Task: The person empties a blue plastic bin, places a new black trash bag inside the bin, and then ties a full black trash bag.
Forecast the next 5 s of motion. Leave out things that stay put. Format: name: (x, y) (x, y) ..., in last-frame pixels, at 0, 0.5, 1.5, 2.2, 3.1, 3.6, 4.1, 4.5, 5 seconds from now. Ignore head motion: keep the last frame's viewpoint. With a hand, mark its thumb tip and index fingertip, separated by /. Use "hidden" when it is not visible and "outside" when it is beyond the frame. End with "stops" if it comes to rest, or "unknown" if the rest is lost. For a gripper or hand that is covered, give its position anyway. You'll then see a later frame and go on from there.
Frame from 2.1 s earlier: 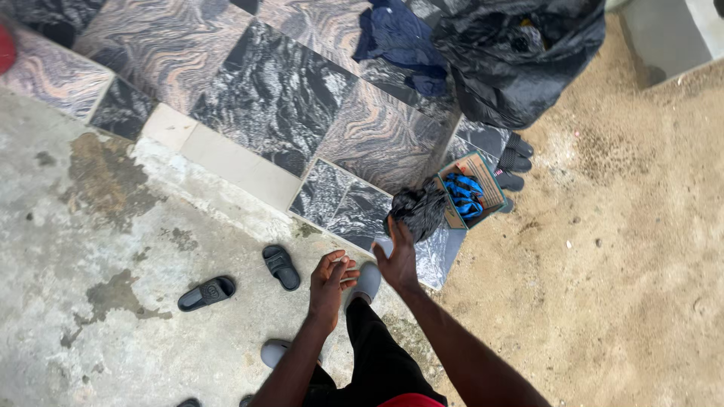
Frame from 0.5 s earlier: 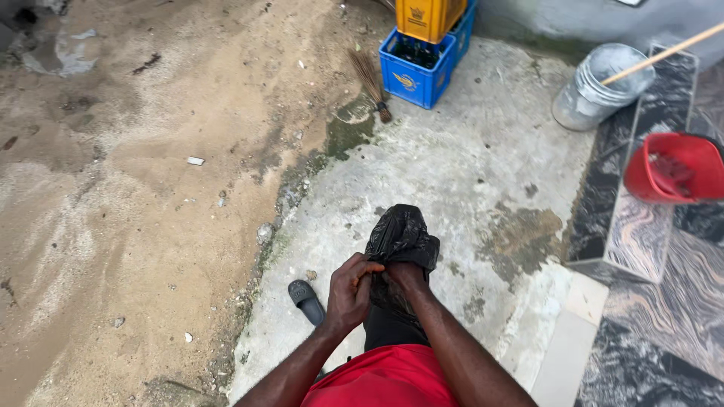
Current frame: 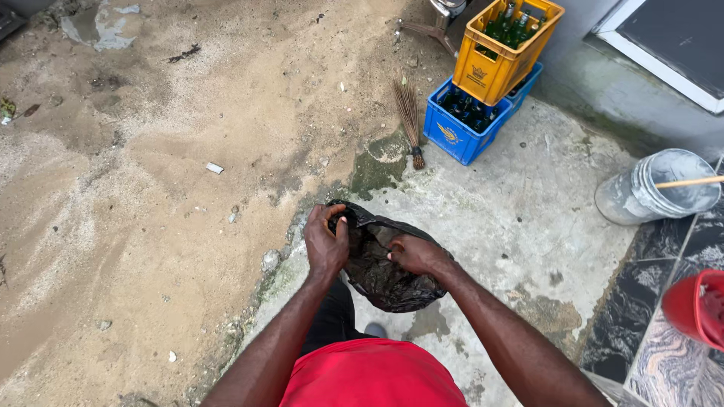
small black trash bag: (388, 262) (350, 69) outside outside outside outside outside outside outside
left hand: (343, 218)/(341, 207) (312, 13)/(312, 1) outside outside outside outside outside outside outside
right hand: (387, 258)/(388, 244) (348, 84)/(355, 92) outside outside outside outside outside outside outside

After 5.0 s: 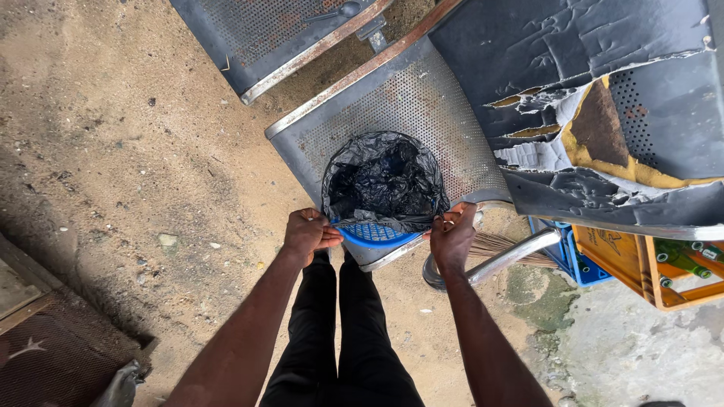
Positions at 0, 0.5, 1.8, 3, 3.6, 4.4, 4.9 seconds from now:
left hand: (324, 214)/(328, 220) (338, 228)/(339, 225) (359, 230)/(345, 231) (347, 198)/(322, 176) (347, 199)/(307, 176) (403, 159)/(414, 127) (371, 137)/(370, 125)
right hand: (441, 217)/(456, 206) (440, 212)/(446, 199) (412, 236)/(430, 223) (377, 201)/(384, 195) (384, 193)/(391, 179) (420, 171)/(443, 156) (383, 161)/(395, 138)

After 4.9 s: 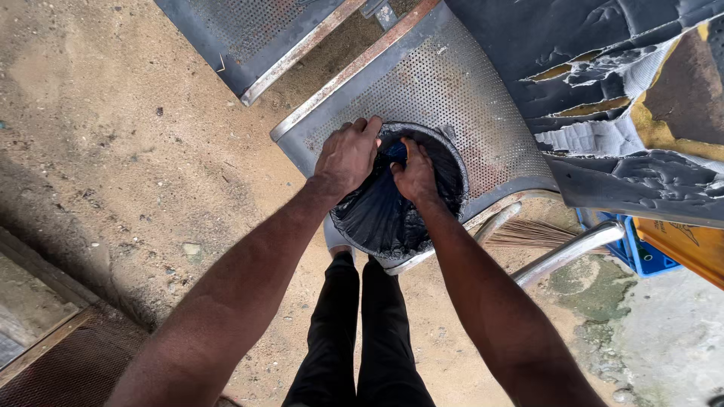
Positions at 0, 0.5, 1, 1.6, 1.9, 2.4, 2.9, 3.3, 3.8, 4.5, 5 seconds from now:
small black trash bag: (396, 190) (404, 191) (391, 184) (390, 190) (391, 187) (391, 195) (395, 193) (369, 192) (348, 196) (391, 155) (417, 172)
blue plastic mesh bin: (397, 190) (397, 190) (397, 190) (397, 190) (397, 190) (391, 197) (395, 195) (369, 193) (357, 191) (391, 158) (385, 165)
left hand: (375, 143)/(373, 129) (378, 150)/(374, 106) (389, 189)/(379, 174) (383, 219)/(378, 191) (369, 205)/(368, 183) (349, 186)/(324, 150) (336, 182)/(329, 153) (311, 190)/(302, 176) (298, 199)/(291, 190) (344, 191)/(327, 175) (379, 217)/(360, 210)
right hand: (393, 163)/(404, 136) (376, 193)/(377, 175) (396, 189)/(413, 169) (388, 199)/(401, 177) (393, 177)/(413, 140) (437, 170)/(453, 137) (432, 144)/(441, 129) (450, 171)/(440, 176) (418, 194)/(415, 191) (415, 207)/(425, 218) (417, 229)/(417, 220)

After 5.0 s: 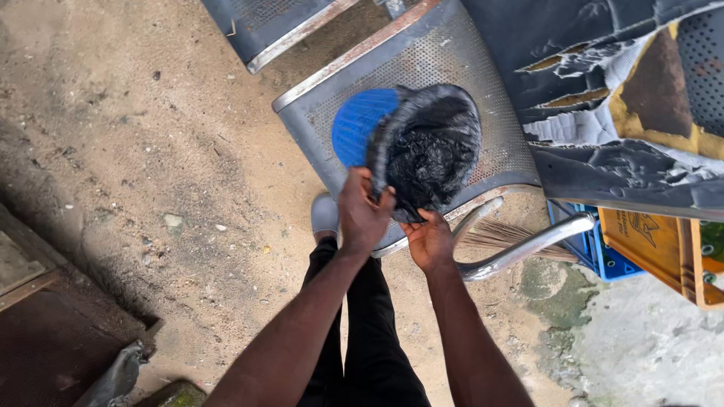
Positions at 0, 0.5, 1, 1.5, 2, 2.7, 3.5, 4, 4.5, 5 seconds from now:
small black trash bag: (425, 150) (432, 181) (416, 203) (415, 206) (418, 206) (421, 216) (419, 222) (420, 219) (401, 206) (394, 198)
blue plastic mesh bin: (396, 141) (402, 151) (400, 157) (401, 158) (403, 159) (409, 173) (409, 174) (407, 176) (395, 194) (394, 197)
left hand: (388, 188)/(370, 179) (387, 207)/(378, 193) (362, 216)/(361, 198) (364, 218)/(363, 199) (367, 219)/(367, 186) (378, 231)/(377, 184) (434, 202)/(426, 177) (408, 212)/(394, 199) (364, 184)/(351, 192) (344, 181)/(329, 183)
right hand: (421, 210)/(420, 202) (460, 215)/(466, 210) (426, 167)/(438, 162) (439, 173)/(437, 159) (443, 175)/(442, 163) (433, 181)/(432, 180) (430, 161)/(437, 167) (468, 144)/(458, 170) (465, 174)/(458, 184) (464, 174)/(458, 186)

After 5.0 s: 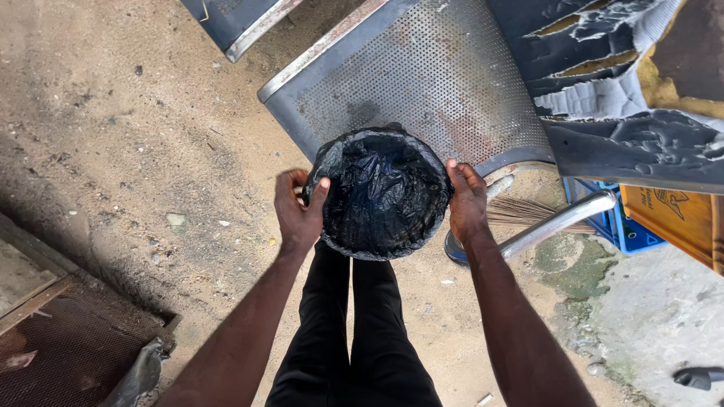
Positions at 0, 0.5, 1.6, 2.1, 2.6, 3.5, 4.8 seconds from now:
small black trash bag: (380, 192) (387, 204) (386, 193) (423, 176) (398, 172) (401, 172) (396, 182)
blue plastic mesh bin: (380, 191) (388, 199) (385, 168) (401, 160) (396, 172) (398, 180) (398, 180)
left hand: (324, 180)/(310, 182) (379, 153)/(397, 139) (327, 196)/(320, 196) (355, 213)/(344, 188) (358, 209)/(346, 199) (390, 165)/(365, 124) (386, 178)/(389, 156)
right hand: (452, 162)/(448, 174) (444, 172)/(440, 175) (459, 141)/(451, 160) (378, 174)/(385, 152) (398, 166)/(423, 126) (394, 163)/(414, 132) (395, 188)/(397, 174)

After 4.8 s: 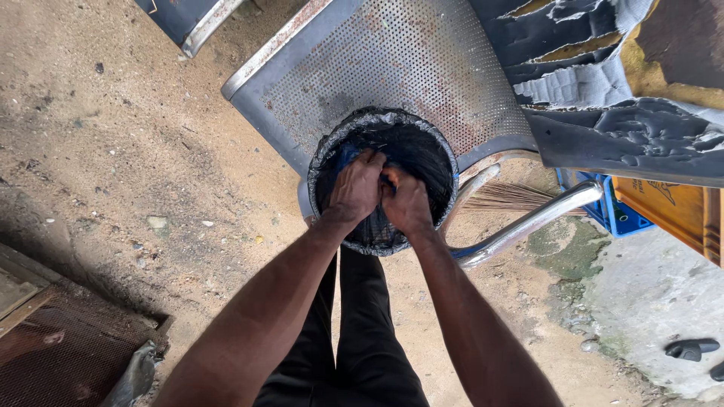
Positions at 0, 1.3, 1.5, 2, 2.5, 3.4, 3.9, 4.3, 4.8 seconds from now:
small black trash bag: (385, 179) (381, 186) (380, 184) (379, 182) (372, 185) (317, 19) outside outside outside
blue plastic mesh bin: (385, 181) (385, 181) (379, 185) (377, 184) (367, 186) (311, 10) outside outside outside
left hand: (374, 174)/(377, 150) (328, 183)/(296, 164) (332, 207)/(293, 190) (334, 211)/(329, 196) (326, 216)/(317, 196) (249, 112)/(251, 104) (221, 32)/(222, 29) outside outside/(217, 2)
right hand: (384, 185)/(385, 170) (448, 203)/(461, 196) (392, 207)/(397, 189) (348, 192)/(357, 167) (400, 192)/(421, 170) (434, 69)/(452, 73) outside outside outside

